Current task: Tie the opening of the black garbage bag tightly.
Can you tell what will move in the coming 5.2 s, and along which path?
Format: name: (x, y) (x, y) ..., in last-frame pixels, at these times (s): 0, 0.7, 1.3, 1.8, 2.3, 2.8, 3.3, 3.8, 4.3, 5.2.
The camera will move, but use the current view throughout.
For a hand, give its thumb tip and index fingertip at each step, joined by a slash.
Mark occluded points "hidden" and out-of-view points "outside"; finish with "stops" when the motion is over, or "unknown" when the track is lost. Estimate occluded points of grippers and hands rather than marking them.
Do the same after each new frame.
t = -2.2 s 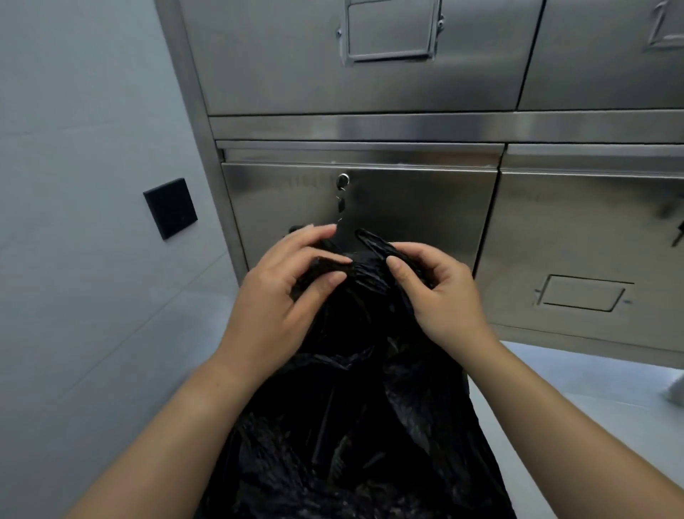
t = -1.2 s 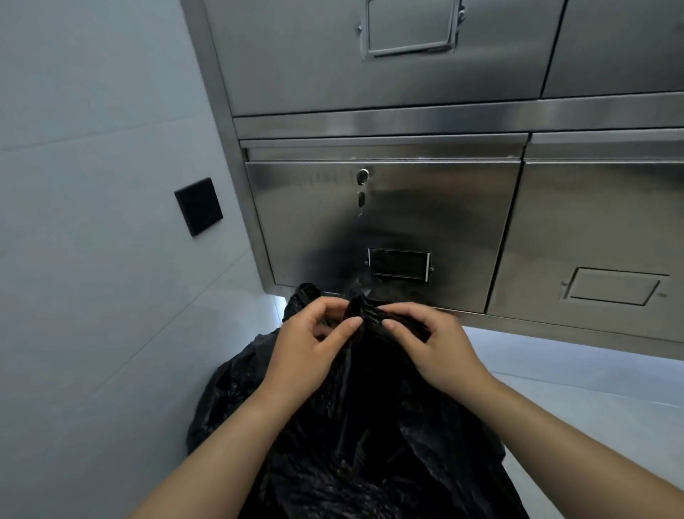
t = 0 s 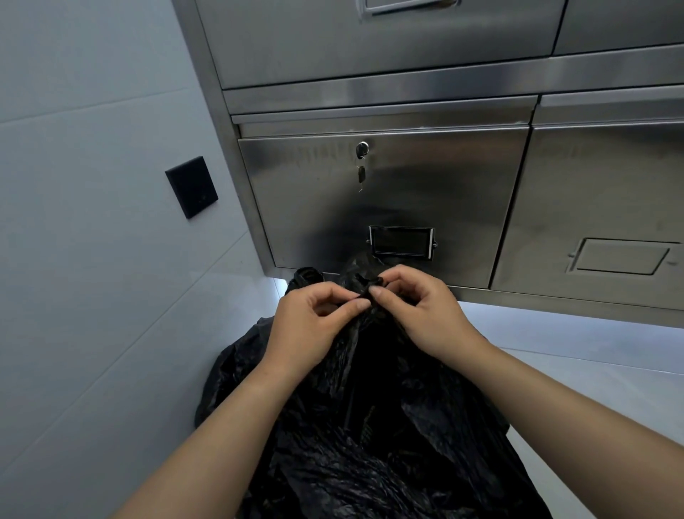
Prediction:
black garbage bag: (369, 417) (370, 405) (368, 406) (362, 402) (367, 400) (369, 415) (366, 387) (365, 389) (370, 402) (370, 424)
left hand: (368, 303)/(363, 301) (370, 292)/(370, 275) (355, 294)/(360, 275) (375, 293)/(373, 271) (373, 290)/(377, 285) (366, 315)/(367, 299) (331, 290)/(346, 287) (326, 243)/(336, 251) (307, 294)/(323, 312) (307, 309)/(315, 326)
right hand: (369, 290)/(372, 293) (373, 287)/(369, 257) (360, 301)/(358, 294) (373, 278)/(371, 268) (368, 297)/(367, 280) (382, 290)/(384, 295) (417, 254)/(416, 262) (400, 235)/(402, 246) (423, 280)/(424, 289) (428, 293)/(425, 304)

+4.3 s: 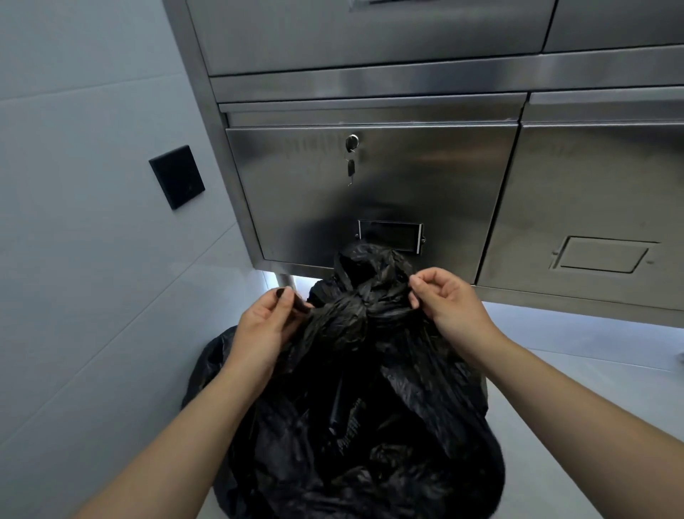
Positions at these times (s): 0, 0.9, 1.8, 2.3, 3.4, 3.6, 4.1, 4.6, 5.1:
black garbage bag: (353, 396) (353, 418) (356, 408) (361, 432) (353, 410) (352, 403) (366, 394) (370, 388) (371, 386)
left hand: (293, 288)/(308, 307) (292, 303)/(300, 320) (277, 306)/(288, 321) (329, 334)/(325, 361) (326, 374)/(308, 386) (315, 345)/(304, 360) (326, 306)/(321, 327) (346, 299)/(341, 325) (353, 307)/(349, 330)
right hand: (408, 275)/(409, 285) (414, 288)/(410, 299) (447, 287)/(441, 297) (397, 335)/(399, 343) (475, 416)/(471, 365) (477, 367)/(481, 345) (477, 279)/(490, 281) (439, 283)/(455, 273) (444, 275)/(437, 266)

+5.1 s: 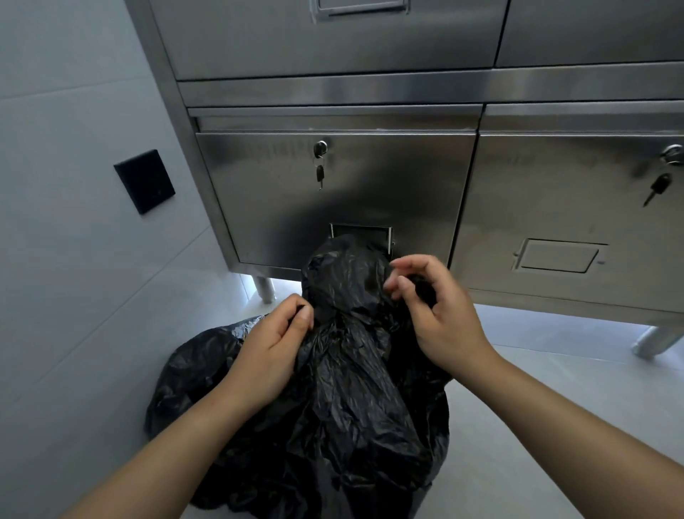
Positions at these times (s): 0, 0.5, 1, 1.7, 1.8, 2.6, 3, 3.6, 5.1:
black garbage bag: (326, 387) (315, 423) (311, 407) (304, 388) (306, 393) (318, 416) (329, 414) (329, 406) (272, 420)
left hand: (311, 311)/(308, 334) (290, 367)/(285, 384) (268, 350)/(267, 368) (311, 328)/(305, 300) (317, 335)/(301, 317) (387, 392)/(388, 371) (423, 413)/(412, 398) (412, 434)/(384, 397) (287, 381)/(293, 349)
right hand: (397, 280)/(390, 271) (432, 321)/(433, 329) (453, 299)/(455, 309) (355, 327)/(361, 297) (352, 327)/(364, 304) (405, 393)/(412, 391) (427, 413)/(430, 407) (417, 426)/(421, 402) (280, 370)/(282, 332)

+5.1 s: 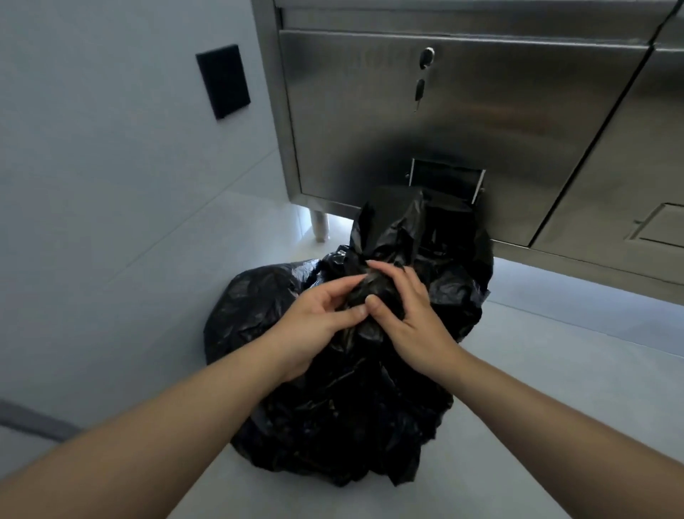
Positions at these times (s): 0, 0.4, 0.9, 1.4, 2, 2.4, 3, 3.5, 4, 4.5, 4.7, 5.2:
black garbage bag: (347, 348) (336, 353) (366, 334) hidden hidden hidden hidden hidden hidden hidden hidden hidden
left hand: (365, 313)/(376, 281) (342, 316)/(343, 291) (374, 288)/(366, 269) unknown
right hand: (365, 298)/(364, 261) (339, 305)/(336, 287) (399, 306)/(392, 282) unknown

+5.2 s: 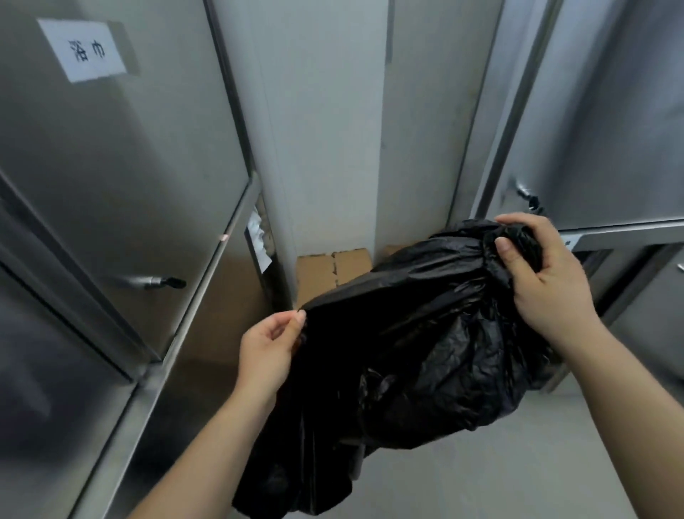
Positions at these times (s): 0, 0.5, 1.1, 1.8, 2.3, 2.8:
black garbage bag: (390, 358) (331, 237) (338, 132) (328, 104) (320, 185) (322, 198)
left hand: (302, 313)/(310, 316) (264, 174)/(268, 179) (294, 52)/(296, 60) (303, 22)/(306, 25) (306, 153)/(306, 153) (309, 170)/(301, 164)
right hand: (498, 240)/(496, 220) (388, 148)/(384, 131) (368, 64)/(365, 49) (355, 31)/(355, 10) (345, 137)/(344, 124) (340, 161)/(350, 155)

